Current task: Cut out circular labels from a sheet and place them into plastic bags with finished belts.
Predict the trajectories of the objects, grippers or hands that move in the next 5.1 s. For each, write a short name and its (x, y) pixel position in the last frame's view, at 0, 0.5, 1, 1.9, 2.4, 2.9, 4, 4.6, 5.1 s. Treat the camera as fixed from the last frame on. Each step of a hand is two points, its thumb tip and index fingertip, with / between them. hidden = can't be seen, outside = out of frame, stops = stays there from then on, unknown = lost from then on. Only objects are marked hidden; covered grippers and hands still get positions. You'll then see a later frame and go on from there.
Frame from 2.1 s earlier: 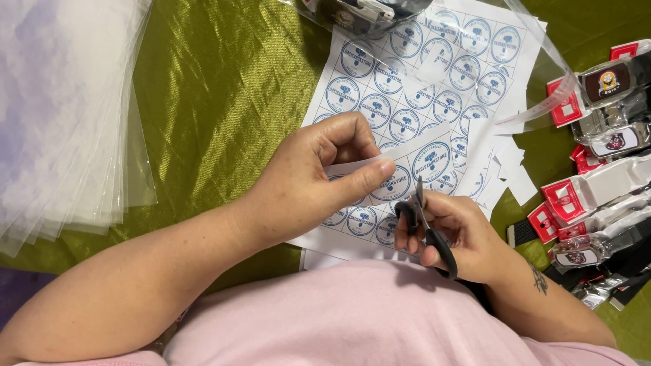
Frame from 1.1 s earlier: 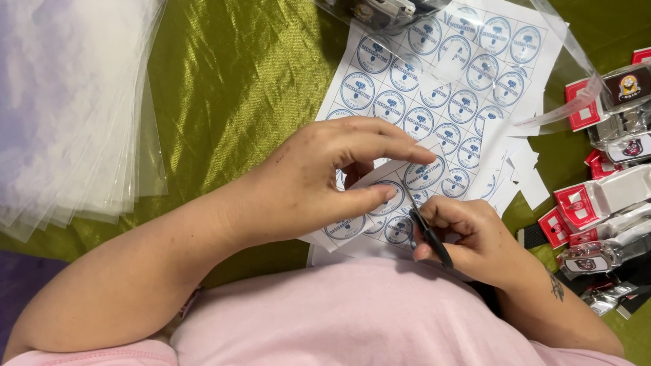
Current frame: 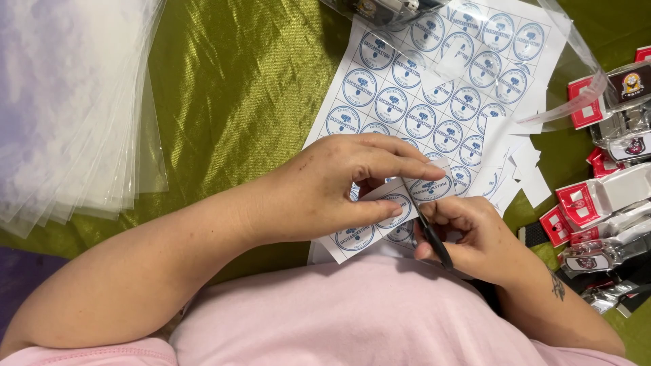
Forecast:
black-handled scissors: (423, 222) (420, 216) (424, 212) (436, 216) (436, 216) (435, 211) (429, 206) (431, 212) (431, 199)
single round blue label: (429, 184) (383, 120) (392, 127) (408, 169) (409, 170) (408, 169) (400, 166) (402, 172) (403, 163)
paper strip of blue labels: (372, 221) (371, 186) stops
left hand: (397, 207)/(441, 176) (396, 134)/(397, 112) (399, 130)/(367, 139) (417, 169)/(384, 175) (418, 173)/(391, 177) (417, 171)/(389, 177) (413, 165)/(395, 163) (416, 172)/(402, 175) (410, 165)/(398, 164)
right hand: (414, 253)/(445, 238) (413, 248)/(431, 236) (421, 249)/(430, 236) (444, 253)/(417, 226) (446, 252)/(417, 224) (439, 248)/(418, 225) (419, 232)/(431, 228) (424, 238)/(439, 228) (416, 224)/(431, 218)

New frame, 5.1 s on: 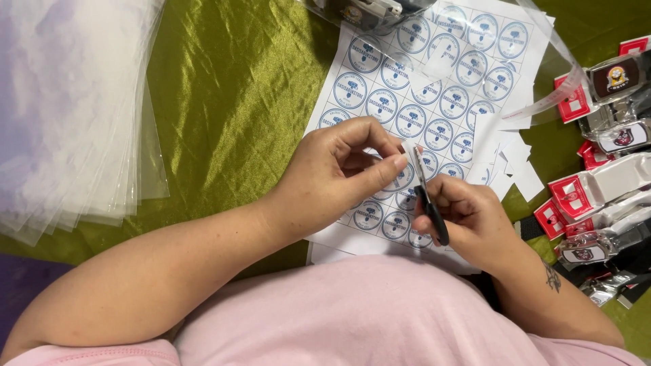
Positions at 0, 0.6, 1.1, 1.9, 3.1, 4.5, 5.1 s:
black-handled scissors: (427, 198) (446, 155) (463, 140) stops
single round blue label: (395, 163) (423, 156) (647, 111) outside (428, 12) (417, 17) (390, 23)
clear bag with coiled black belt: (384, 12) (384, 12) (384, 12) (384, 12) outside outside (442, 2)
left hand: (401, 164)/(390, 163) (414, 149)/(413, 142) (446, 135)/(456, 112) (375, 50)/outside (401, 46)/outside (424, 78)/outside (421, 80)/outside
right hand: (413, 223)/(428, 217) (452, 182)/(462, 157) outside (502, 9)/(501, 4) (449, 30)/(441, 15) (444, 33)/(446, 14) (433, 64)/(410, 28)

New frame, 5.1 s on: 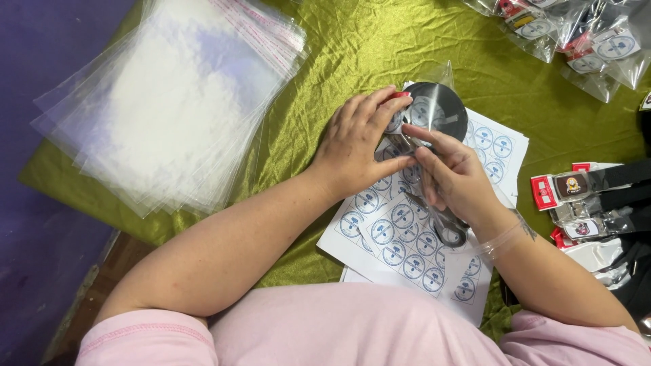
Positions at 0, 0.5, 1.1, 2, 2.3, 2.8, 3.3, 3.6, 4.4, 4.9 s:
clear bag with coiled black belt: (430, 115) (432, 122) (442, 116) (440, 120) (425, 113) (423, 104) (410, 104) (409, 106) (398, 121) (403, 131)
left hand: (413, 161)/(409, 98) (409, 158)/(405, 105) (419, 140)/(413, 116) (396, 89)/(394, 71) (382, 74)/(376, 77) (377, 70)/(371, 73) (366, 63)/(362, 69) (365, 67)/(358, 67) (346, 62)/(340, 82) (360, 83)/(343, 109)
right hand: (422, 152)/(408, 127) (477, 202)/(454, 189) (496, 148)/(485, 148) (547, 91)/(548, 90) (510, 90)/(514, 90) (516, 79)/(518, 80) (480, 88)/(484, 89) (475, 87)/(480, 85) (481, 88)/(496, 82) (457, 123)/(464, 87)

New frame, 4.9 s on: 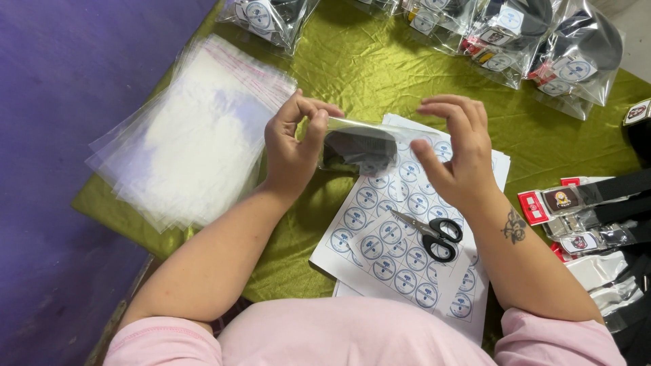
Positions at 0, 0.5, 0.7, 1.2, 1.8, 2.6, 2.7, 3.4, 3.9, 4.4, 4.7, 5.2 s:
clear bag with coiled black belt: (358, 146) (396, 104) (393, 104) (384, 114) (390, 111) (351, 41) (351, 41) (343, 36) (355, 36) stops
left hand: (324, 113)/(315, 135) (358, 125)/(345, 94) (363, 127)/(363, 106) (354, 115)/(352, 117) (356, 117)/(346, 109) (328, 94)/(288, 56) (329, 100)/(292, 59) (331, 103)/(311, 69) (342, 108)/(331, 80) (403, 186)/(416, 152) (409, 189)/(417, 161) (437, 221)/(455, 180)
right hand: (413, 140)/(418, 110) (430, 114)/(423, 98) (425, 115)/(414, 102) (413, 119)/(396, 119) (398, 127)/(396, 113) (365, 46)/(377, 44) (364, 38)/(380, 42) (350, 84)/(349, 47) (342, 84)/(346, 38) (470, 190)/(485, 160) (629, 210)/outside outside

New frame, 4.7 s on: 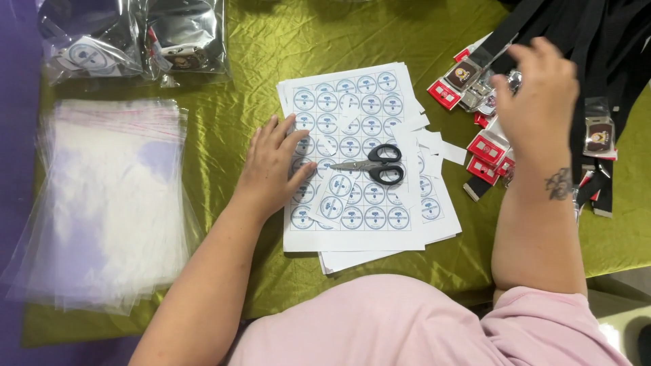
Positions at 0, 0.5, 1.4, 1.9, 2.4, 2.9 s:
black belt with crest buckle: (565, 117) (571, 55) (444, 56) (394, 100) (387, 106) (385, 114)
left hand: (313, 165)/(307, 135) (339, 185)/(336, 140) (343, 139)/(356, 132) (343, 167)/(353, 127) (316, 127)/(311, 138) (317, 136)/(303, 153)
right hand: (496, 78)/(512, 49) (570, 25)/outside outside/(572, 13) (392, 139)/(382, 108) (383, 152)/(368, 123) (386, 144)/(379, 138)

